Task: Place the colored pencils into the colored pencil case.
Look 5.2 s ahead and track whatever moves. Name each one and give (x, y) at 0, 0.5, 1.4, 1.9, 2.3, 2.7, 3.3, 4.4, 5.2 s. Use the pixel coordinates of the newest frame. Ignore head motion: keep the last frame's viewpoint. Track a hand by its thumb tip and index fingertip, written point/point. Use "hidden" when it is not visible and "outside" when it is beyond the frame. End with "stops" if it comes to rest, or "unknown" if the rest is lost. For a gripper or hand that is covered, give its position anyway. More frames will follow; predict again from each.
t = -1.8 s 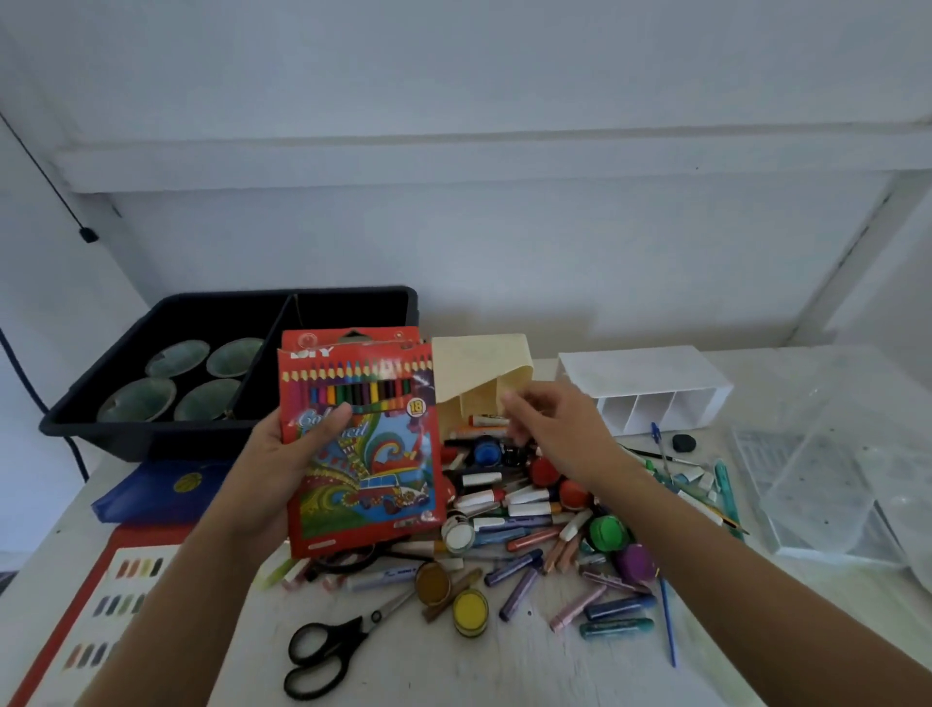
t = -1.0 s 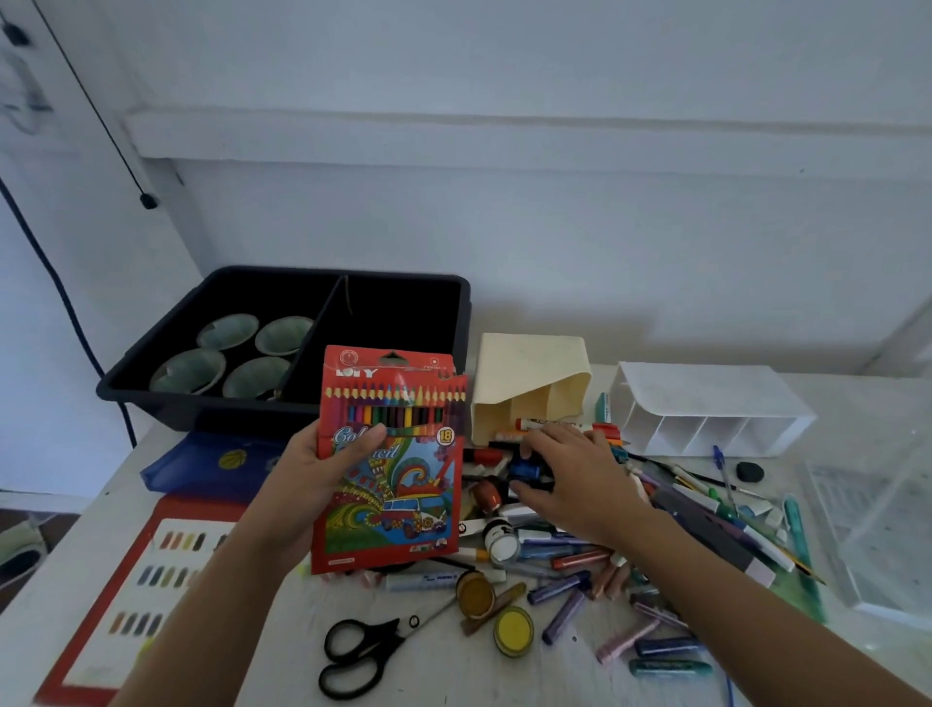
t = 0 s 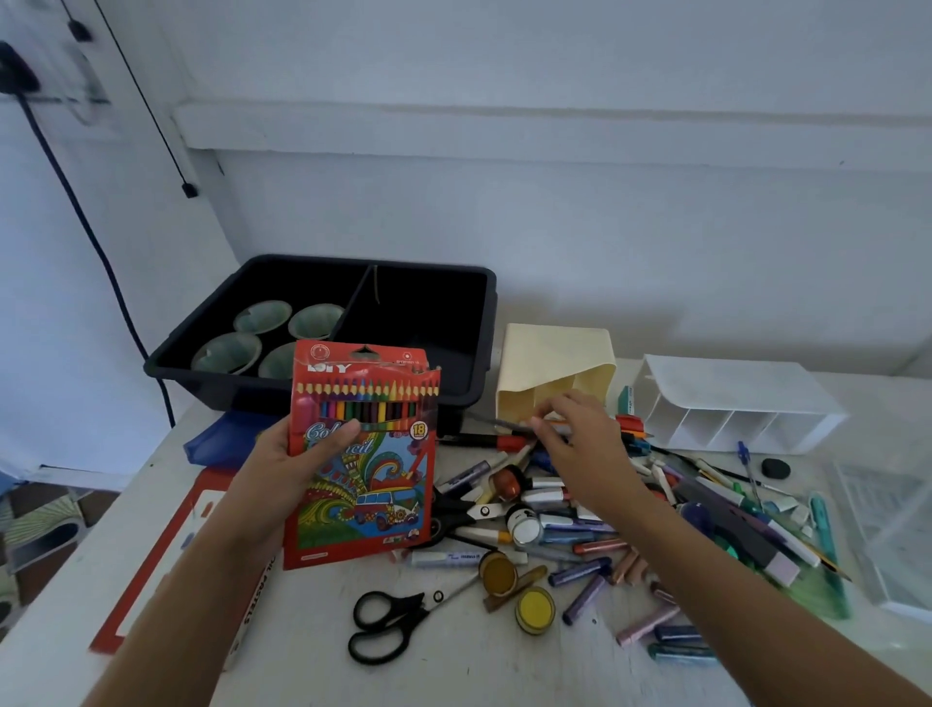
red colored pencil box: (361, 453) (370, 458) (378, 461) (419, 468) (424, 468) (441, 482) (447, 475) (436, 475) (450, 394)
dark gray colored pencil: (513, 426) (493, 467) (508, 401) (472, 372) (483, 353) (494, 358) (488, 331) hidden hidden
left hand: (353, 429)/(351, 417) (365, 433)/(359, 422) (375, 437)/(372, 425) (421, 438)/(419, 416) (424, 424)/(426, 406) (443, 415)/(452, 412) (444, 410)/(456, 420) (427, 400)/(449, 411) (422, 336)/(437, 346)
right hand: (532, 416)/(532, 424) (539, 472)/(517, 456) (534, 413)/(534, 419) (511, 361)/(496, 362) (520, 344)/(506, 345) (500, 351)/(489, 346) (497, 308)/(498, 297) (431, 361)/(417, 352) (595, 423)/(585, 420)

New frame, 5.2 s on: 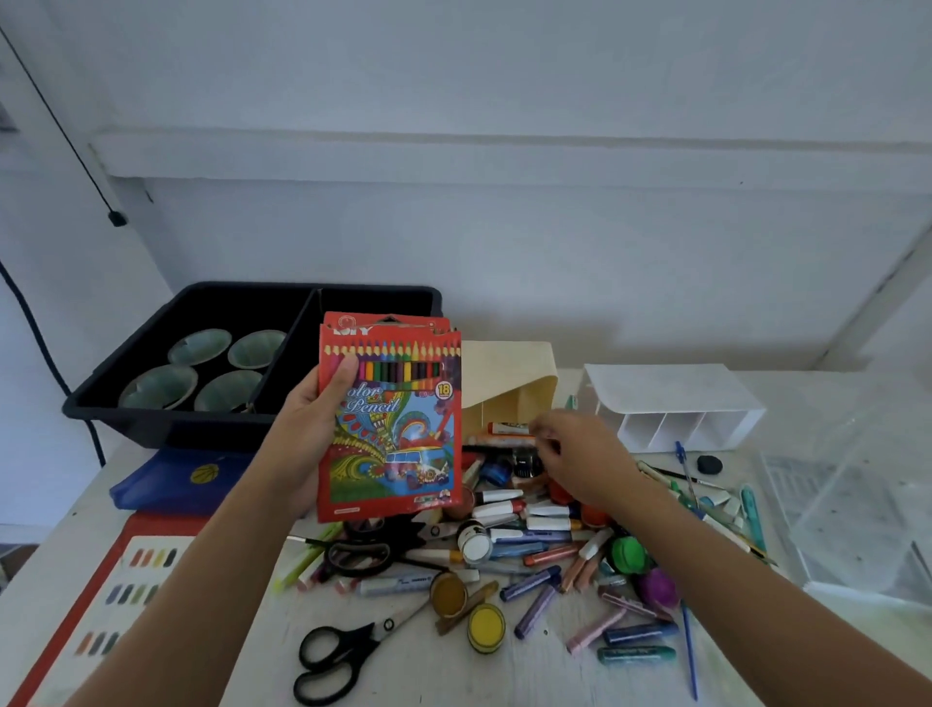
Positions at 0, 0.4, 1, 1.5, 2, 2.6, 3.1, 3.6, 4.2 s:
red colored pencil box: (390, 417) (392, 428) (401, 416) (410, 438) (404, 465) (391, 505) (409, 515) (426, 523) (443, 520)
orange colored pencil: hidden hidden hidden (499, 444) (486, 376) (433, 406) (452, 366) (456, 368) (498, 341)
left hand: (358, 361)/(376, 369) (368, 375)/(383, 384) (377, 366)/(393, 374) (391, 385)/(402, 391) (398, 424)/(409, 419) (389, 453)/(399, 448) (399, 454)/(416, 453) (415, 458)/(433, 464) (437, 465)/(447, 463)
right hand: (539, 435)/(530, 432) (528, 429)/(527, 438) (510, 438)/(518, 450) (513, 444)/(499, 438) (520, 378)/(500, 382) (443, 403)/(420, 398) (442, 349)/(453, 311) (451, 336)/(452, 348) (510, 285)/(499, 292)

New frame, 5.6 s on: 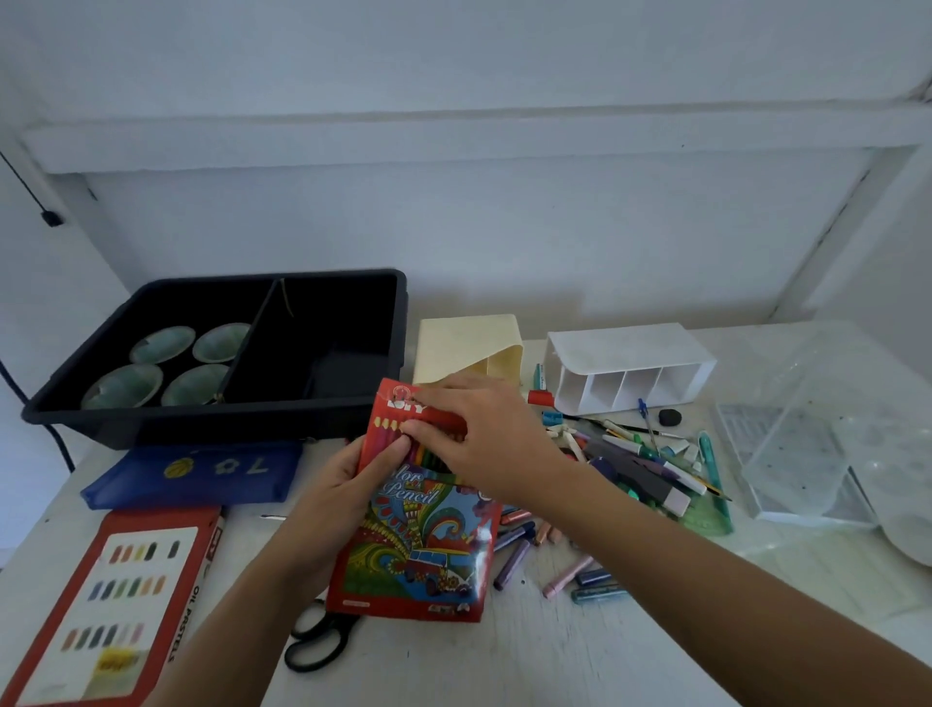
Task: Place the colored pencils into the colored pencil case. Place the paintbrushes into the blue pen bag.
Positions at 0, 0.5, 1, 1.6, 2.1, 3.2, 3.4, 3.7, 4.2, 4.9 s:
red colored pencil box: (422, 503) (420, 483) (358, 479) (272, 542) (232, 561) (222, 576) (218, 578) (222, 590) (203, 607) (216, 597)
oil pastels box: (114, 609) (114, 609) (114, 609) (114, 609) (114, 609) (117, 613) (105, 608) (55, 639) (104, 601) (289, 530)
left hand: (403, 443)/(415, 442) (409, 440)/(409, 430) (328, 436)/(344, 424) (237, 477)/(228, 445) (214, 490)/(196, 456) (155, 570)/(95, 530) (134, 565)/(76, 518) (66, 570)/(51, 547) (130, 530)/(89, 474) (213, 507)/(233, 499)
right hand: (403, 419)/(410, 391) (455, 388)/(462, 343) (405, 433)/(417, 405) (322, 477)/(339, 419) (296, 489)/(294, 462) (273, 500)/(277, 467) (233, 534)/(232, 497) (217, 583)/(224, 529) (181, 488)/(180, 507) (318, 481)/(328, 444)

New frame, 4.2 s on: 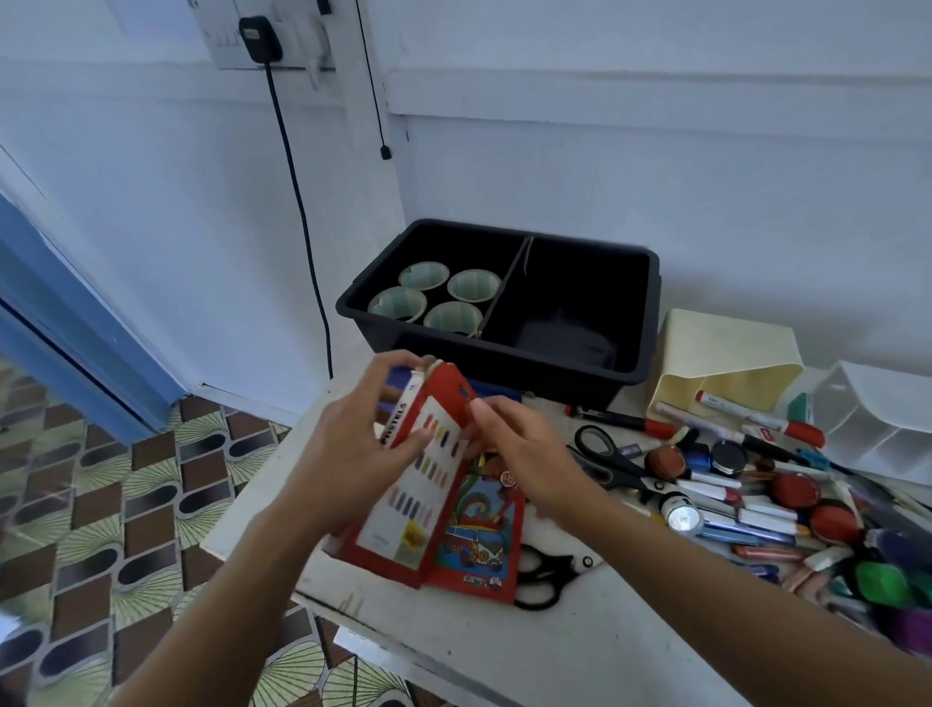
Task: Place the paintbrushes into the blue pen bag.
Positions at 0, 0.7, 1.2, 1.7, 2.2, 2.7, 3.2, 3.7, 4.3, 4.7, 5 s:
red colored pencil box: (469, 510) (454, 503) (411, 506) (443, 423) stops
oil pastels box: (412, 474) (527, 473) (519, 490) (435, 500) (443, 459) stops
blue mesh pen bag: (473, 388) (473, 388) (473, 388) (473, 388) (473, 388) (436, 386) (429, 376) (602, 412) (805, 479) outside outside
left hand: (436, 425)/(426, 369) (469, 427)/(482, 426) (451, 495)/(445, 439) (415, 435)/(415, 415) (421, 417)/(422, 392) (383, 390)/(390, 366) (381, 358)/(371, 341) (508, 397)/(537, 377) (659, 441)/(682, 438) (814, 428)/(841, 433) outside
right hand: (472, 404)/(459, 419) (564, 437)/(575, 406) (558, 445)/(579, 404) (480, 459)/(510, 426) (501, 417)/(514, 409) (500, 411)/(505, 389) (518, 406)/(520, 388) (663, 415)/(661, 399) (820, 458)/(828, 440) outside outside

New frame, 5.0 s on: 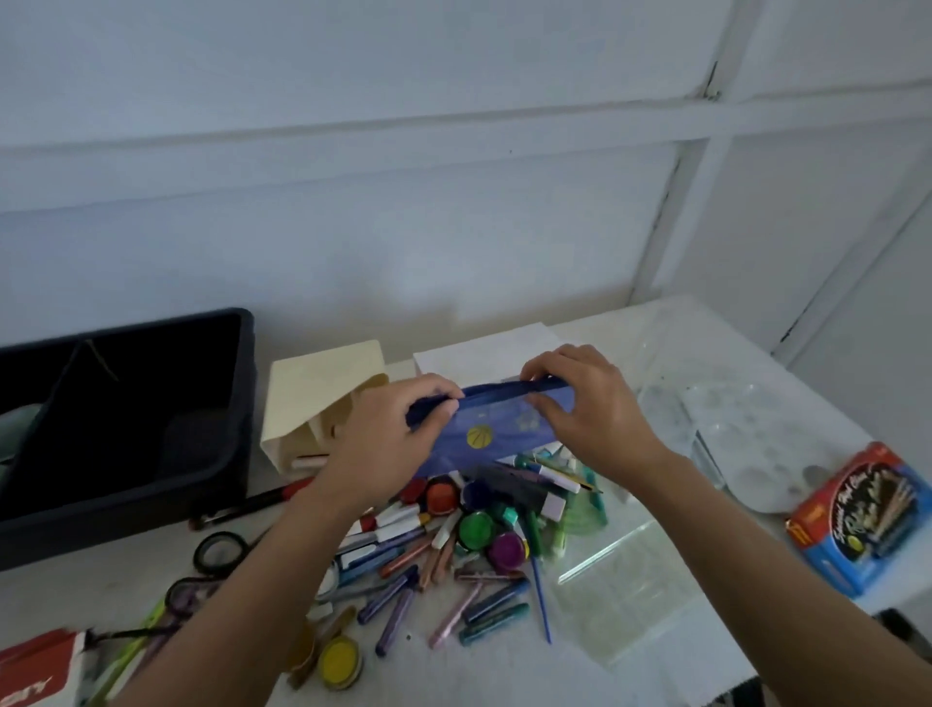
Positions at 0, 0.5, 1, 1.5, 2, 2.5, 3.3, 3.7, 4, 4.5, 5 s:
blue mesh pen bag: (488, 424) (484, 435) (427, 418) (405, 437) (397, 458) (388, 472) (377, 485) (377, 495) (377, 486) (402, 466) (391, 459)
small black oval eraser: hidden hidden (542, 416) (467, 402) (394, 460) (390, 463) (387, 465) (386, 466) (386, 467) (400, 457) (394, 453)
long gray case with pale pink end: (524, 490) (524, 490) (524, 490) (524, 490) (524, 490) (509, 483) (404, 458) (396, 491) (392, 485) (409, 472) (402, 466)
left hand: (452, 399)/(459, 402) (403, 459)/(421, 422) (360, 448)/(370, 392) (356, 465)/(362, 395) (353, 486)/(344, 415) (346, 498)/(337, 420) (346, 513)/(332, 425) (343, 521)/(329, 435) (339, 513)/(325, 431) (358, 497)/(348, 418) (352, 490)/(342, 413)
right hand: (534, 396)/(527, 379) (535, 448)/(531, 432) (559, 429)/(541, 416) (463, 413)/(467, 398) (543, 455)/(535, 457) (514, 507)/(516, 473) (445, 457)/(436, 443) (489, 457)/(492, 452) (463, 521)/(476, 475) (512, 466)/(518, 460) (510, 449)/(514, 448)

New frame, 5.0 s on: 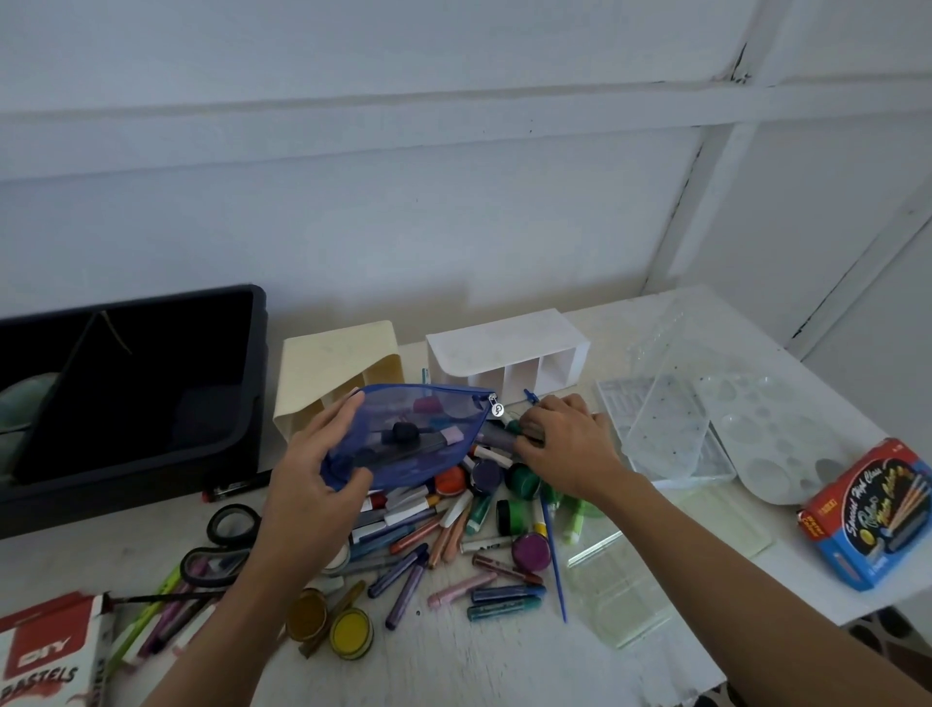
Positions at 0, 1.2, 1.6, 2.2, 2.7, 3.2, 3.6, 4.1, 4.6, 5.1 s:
blue mesh pen bag: (408, 434) (402, 425) (400, 433) (409, 428) (397, 435) (338, 443) (332, 450) (352, 445) (365, 453) (403, 436)
small black oval eraser: (405, 433) (404, 427) (398, 438) (395, 438) (394, 437) (338, 440) (330, 447) (351, 445) (382, 446) hidden
long gray case with pale pink end: (412, 446) (410, 440) (408, 449) (391, 453) (375, 457) (344, 458) (340, 465) (361, 460) (367, 467) hidden
yellow and black striped pencil: hidden (516, 404) (489, 413) (421, 579) (374, 697) (374, 697) outside (375, 515) (382, 429) (409, 449)
left hand: (362, 468)/(354, 391) (355, 459)/(343, 384) (357, 466)/(344, 388) (367, 471)/(353, 393) (353, 469)/(344, 392) (286, 488)/(271, 409) (278, 495)/(259, 416) (301, 485)/(284, 411) (333, 486)/(321, 404) (363, 469)/(352, 390)
right hand: (519, 434)/(522, 433) (526, 402)/(521, 399) (485, 384)/(479, 384) (395, 474)/(382, 470) (406, 480)/(396, 478) (395, 600)/(365, 609) (388, 589)/(354, 593) (448, 483)/(417, 476) (400, 425)/(388, 422) (453, 421)/(437, 415)

